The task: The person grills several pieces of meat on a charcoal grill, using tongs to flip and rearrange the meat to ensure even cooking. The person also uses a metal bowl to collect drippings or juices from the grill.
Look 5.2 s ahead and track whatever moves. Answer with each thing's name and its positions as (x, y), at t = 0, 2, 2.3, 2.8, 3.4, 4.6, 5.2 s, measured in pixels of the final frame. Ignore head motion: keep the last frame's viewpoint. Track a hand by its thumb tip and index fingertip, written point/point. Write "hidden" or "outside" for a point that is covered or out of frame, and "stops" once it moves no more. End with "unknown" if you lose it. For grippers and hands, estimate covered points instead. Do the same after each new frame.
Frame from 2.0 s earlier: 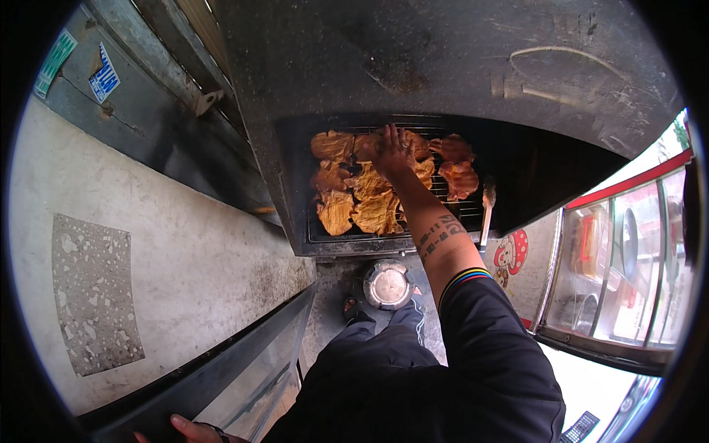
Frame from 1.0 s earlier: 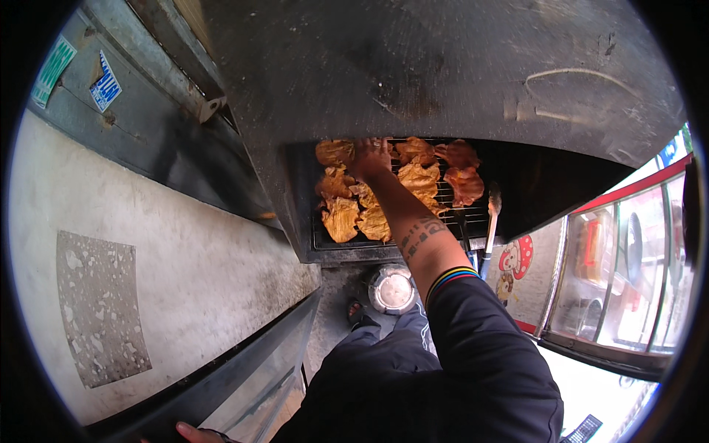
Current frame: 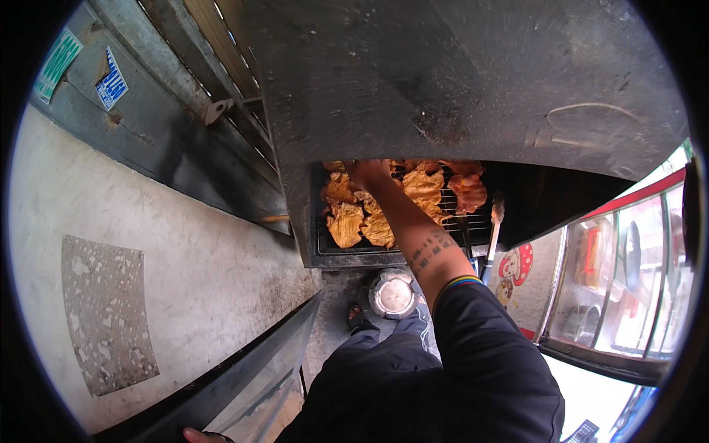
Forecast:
metal tongs with blue grips: (482, 241) (473, 251) (450, 253) (438, 251) (435, 247) (445, 254) (435, 252)
right hand: (342, 157)/(356, 141) (478, 258)/(469, 270) (454, 283)/(453, 276) (446, 268)/(449, 270) (446, 259)/(447, 259) (453, 269)/(458, 266) (444, 261)/(444, 271)

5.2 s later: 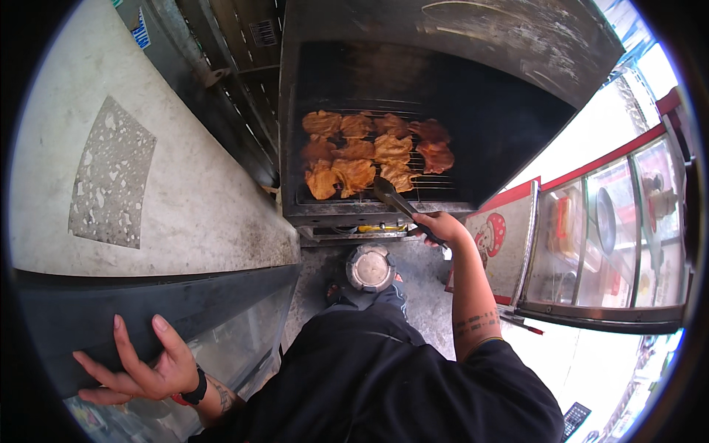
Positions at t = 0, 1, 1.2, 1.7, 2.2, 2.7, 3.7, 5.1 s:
metal tongs with blue grips: (405, 208) (400, 175) (393, 175) (399, 169) (403, 168) (400, 152) (391, 145) (385, 140)
right hand: (413, 215)/(415, 227) (407, 182)/(416, 194) (399, 181)/(401, 191) (405, 189)/(413, 179) (412, 184)/(428, 169) (408, 180)/(419, 163) (396, 151)/(406, 163) (394, 154)/(406, 148)

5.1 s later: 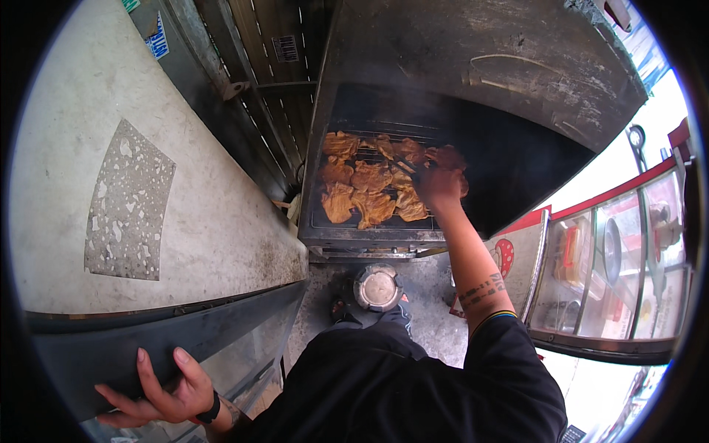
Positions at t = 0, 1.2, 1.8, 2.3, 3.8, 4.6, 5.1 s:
metal tongs with blue grips: (403, 166) (371, 197) (379, 187) (381, 198) (385, 200) (388, 181) (360, 192)
marinated meat slice: (337, 203) (337, 205) (330, 190) (337, 201) (337, 183) (337, 207) (341, 204)
right hand: (411, 181)/(423, 175) (391, 211)/(391, 192) (407, 204)/(404, 180) (415, 196)/(402, 182) (403, 218)/(406, 208) (406, 198)/(416, 182) (374, 206)/(381, 203)

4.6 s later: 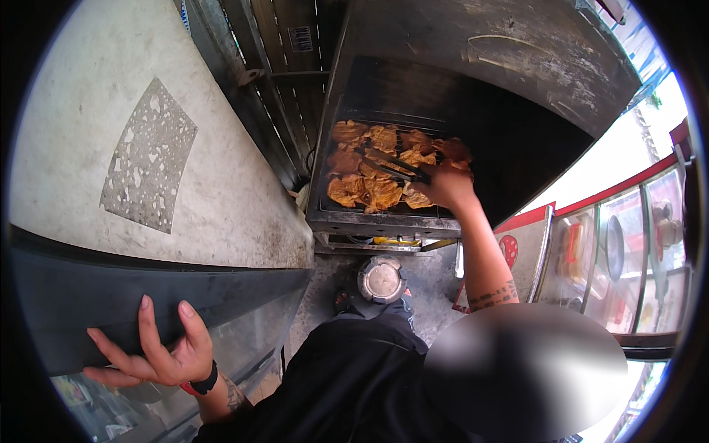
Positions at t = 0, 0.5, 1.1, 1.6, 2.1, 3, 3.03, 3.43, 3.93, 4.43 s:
metal tongs with blue grips: (397, 167) (369, 177) (376, 187) (371, 182) (371, 181) (396, 204) (397, 204) (383, 209) (386, 206) (394, 197)
right hand: (414, 184)/(423, 169) (382, 191)/(388, 189) (387, 201)/(396, 187) (378, 197)/(388, 188) (388, 197)/(396, 186) (407, 219)/(414, 215) (407, 220)/(414, 217) (399, 221)/(402, 224) (397, 214)/(399, 216) (409, 203)/(417, 211)

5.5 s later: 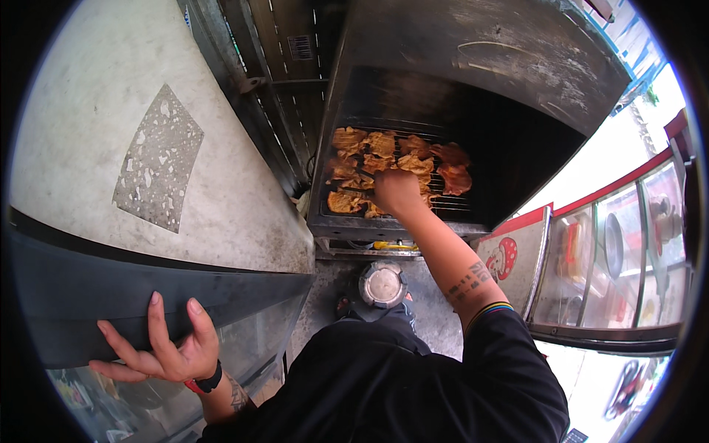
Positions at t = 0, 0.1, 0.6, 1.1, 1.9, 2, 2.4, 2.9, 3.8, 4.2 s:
metal tongs with blue grips: (361, 183) (357, 181) (378, 163) (387, 166) (390, 171) (388, 177) (382, 173) (392, 158) (380, 144) (381, 156)
marinated meat slice: (343, 169) (342, 169) (349, 154) (347, 170) (343, 168) stops
right hand: (375, 196)/(383, 187) (377, 192)/(380, 186) (394, 172)/(400, 172) (398, 171)/(404, 161) (403, 181)/(410, 181) (403, 186)/(409, 185) (389, 182)/(395, 175) (393, 161)/(411, 174) (392, 158)/(397, 150) (399, 165)/(395, 160)

